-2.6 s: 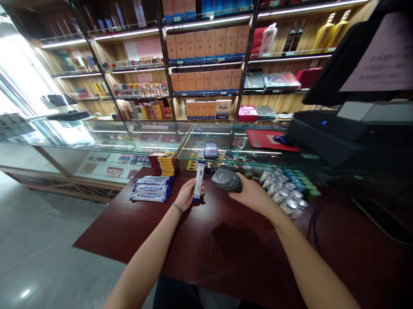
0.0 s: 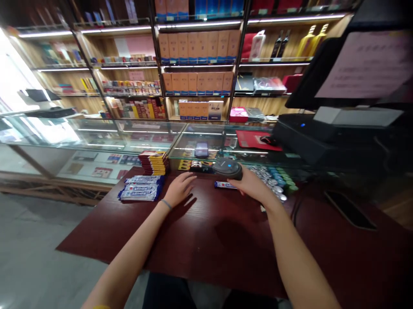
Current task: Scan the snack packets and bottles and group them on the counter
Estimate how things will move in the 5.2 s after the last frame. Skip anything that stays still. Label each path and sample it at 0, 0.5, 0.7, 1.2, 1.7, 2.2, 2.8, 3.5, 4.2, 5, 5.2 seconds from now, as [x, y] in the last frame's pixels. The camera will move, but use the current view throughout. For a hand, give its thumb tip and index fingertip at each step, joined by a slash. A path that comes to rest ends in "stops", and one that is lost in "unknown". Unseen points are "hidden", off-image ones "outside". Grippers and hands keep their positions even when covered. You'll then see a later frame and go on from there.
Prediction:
dark gray barcode scanner: [228, 167] [276, 163] [284, 164] [278, 161] [239, 163] [211, 179] [204, 181] [190, 189] [192, 188] [247, 164] [263, 164]
blue and white snack packet: [228, 185] [243, 185] [242, 185] [243, 183] [188, 179] [183, 179] [174, 168] [146, 177] [147, 180] hidden hidden
left hand: [193, 186]/[197, 178] [236, 190]/[240, 183] [235, 191]/[239, 183] [231, 184]/[233, 181] [187, 178]/[190, 180] [183, 179]/[186, 182] [174, 171]/[177, 168] [142, 179]/[146, 175] [144, 178]/[149, 175] [207, 181]/[211, 175] [223, 185]/[227, 179]
right hand: [228, 180]/[227, 167] [271, 177]/[276, 176] [278, 177]/[286, 179] [272, 173]/[277, 172] [235, 175]/[237, 164] [213, 191]/[213, 179] [206, 193]/[205, 181] [191, 201]/[191, 189] [194, 199]/[193, 186] [244, 176]/[246, 172] [261, 178]/[265, 176]

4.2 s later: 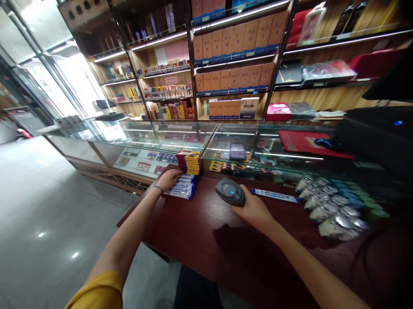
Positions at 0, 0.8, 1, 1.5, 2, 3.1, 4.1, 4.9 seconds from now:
dark gray barcode scanner: [230, 192] [307, 174] [335, 176] [380, 183] [340, 172] [248, 186] [228, 196] [239, 192]
blue and white snack packet: [275, 196] [275, 196] [275, 196] [284, 197] [244, 181] [217, 181] [181, 179] [185, 181]
left hand: [180, 176]/[184, 174] [246, 187]/[251, 181] [265, 194]/[270, 187] [273, 197]/[277, 193] [240, 181]/[242, 181] [216, 182]/[218, 181] [174, 182]/[181, 177] [186, 182]/[190, 176]
right hand: [233, 205]/[232, 191] [303, 188]/[304, 183] [332, 194]/[336, 192] [371, 201]/[400, 213] [331, 189]/[337, 188] [251, 200]/[250, 186] [230, 209]/[229, 196] [242, 207]/[242, 191]

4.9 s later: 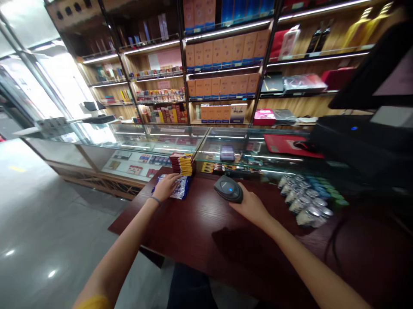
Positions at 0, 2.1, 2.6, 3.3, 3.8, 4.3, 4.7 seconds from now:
dark gray barcode scanner: [228, 189] hidden [244, 184] [239, 191] [243, 186] stops
small clear bottle of pale candy: hidden [232, 186] [206, 180] [204, 178] [203, 177] [203, 171] [203, 169]
left hand: [179, 182]/[183, 176] [230, 185]/[227, 176] [205, 176]/[207, 170] [204, 176]/[203, 170] [208, 181]/[203, 173] [207, 174]/[202, 167] [207, 172]/[203, 165]

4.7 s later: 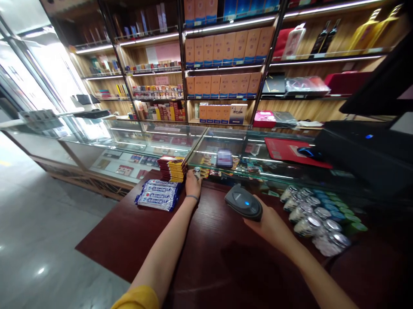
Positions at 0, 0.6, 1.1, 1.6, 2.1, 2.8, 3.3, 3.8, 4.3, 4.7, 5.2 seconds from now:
dark gray barcode scanner: [243, 203] [266, 191] [408, 222] outside outside [381, 231] [312, 195] [261, 205] [250, 215] [252, 205] [252, 207]
small clear bottle of pink candy: [332, 245] [332, 245] [332, 245] [337, 242] [338, 249] [265, 213] [218, 189] [209, 189] [209, 188] [207, 188] [202, 184]
left hand: [200, 178]/[196, 170] [203, 178]/[195, 166] [245, 191]/[235, 177] [349, 256]/[346, 227] [349, 265]/[359, 251] [269, 212]/[261, 193] [216, 187]/[217, 181] [207, 183]/[209, 179] [206, 183]/[206, 177] [206, 184]/[201, 176] [208, 186]/[202, 179]
right hand: [245, 217]/[243, 201] [263, 207]/[261, 192] [379, 235]/[395, 247] outside outside unknown

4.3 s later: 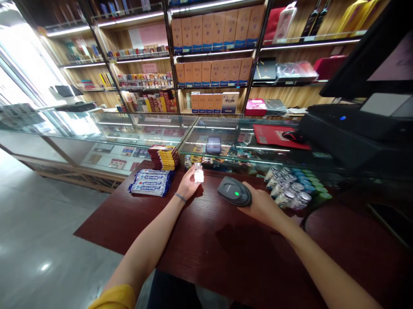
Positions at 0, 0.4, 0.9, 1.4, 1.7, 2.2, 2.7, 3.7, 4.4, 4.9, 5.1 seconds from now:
dark gray barcode scanner: [234, 192] [236, 184] [235, 185] [236, 186] [236, 187] [239, 184] [256, 183] [393, 234] [345, 187] [287, 165] [279, 166]
small clear bottle of pink candy: [199, 173] [197, 174] [193, 170] [197, 165] stops
small clear bottle of pale candy: hidden hidden hidden hidden hidden hidden hidden [286, 199] [250, 190] [206, 177] [201, 175]
left hand: [195, 168]/[196, 163] [195, 169]/[191, 163] [198, 171]/[192, 166] [200, 167]/[198, 162] [200, 165]/[199, 160] [201, 166]/[200, 158] [203, 165]/[200, 157] [291, 208]/[291, 190] [255, 193]/[247, 175] [204, 178]/[204, 167] [199, 176]/[199, 166]
right hand: [239, 204]/[237, 192] [241, 197]/[235, 182] [241, 198]/[235, 182] [241, 199]/[235, 184] [241, 200]/[236, 185] [244, 198]/[238, 180] [256, 199]/[253, 177] [379, 249]/[384, 222] [329, 197]/[335, 183] [276, 177]/[282, 162] [268, 177]/[273, 163]

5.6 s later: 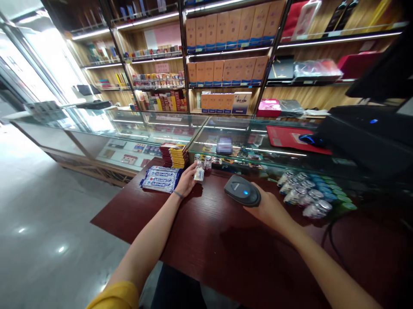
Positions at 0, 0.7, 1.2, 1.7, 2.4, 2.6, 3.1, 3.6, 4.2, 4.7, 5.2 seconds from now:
dark gray barcode scanner: [243, 191] [237, 194] [235, 193] [235, 193] [339, 162] [407, 167] outside outside [392, 176] [267, 177] [234, 197]
small clear bottle of pale candy: [199, 172] [195, 169] [194, 168] stops
small clear bottle of pink candy: [316, 209] [316, 209] [316, 209] [316, 209] [316, 209] [316, 209] [317, 208] [314, 211] [257, 182] [208, 171] [205, 173]
left hand: [198, 170]/[198, 162] [200, 173]/[193, 162] [198, 171]/[196, 161] [198, 169]/[194, 156] [228, 174]/[225, 162] [264, 182]/[263, 169] [328, 213]/[332, 198] [322, 218]/[336, 207] [268, 187]/[257, 168] [207, 172]/[209, 166] [204, 173]/[208, 169]
right hand: [244, 203]/[242, 190] [240, 207]/[236, 194] [238, 205]/[236, 190] [239, 205]/[234, 191] [322, 177]/[337, 190] [377, 183]/[398, 203] outside outside [370, 192]/[404, 216] [265, 191]/[264, 182] [239, 208]/[239, 198]

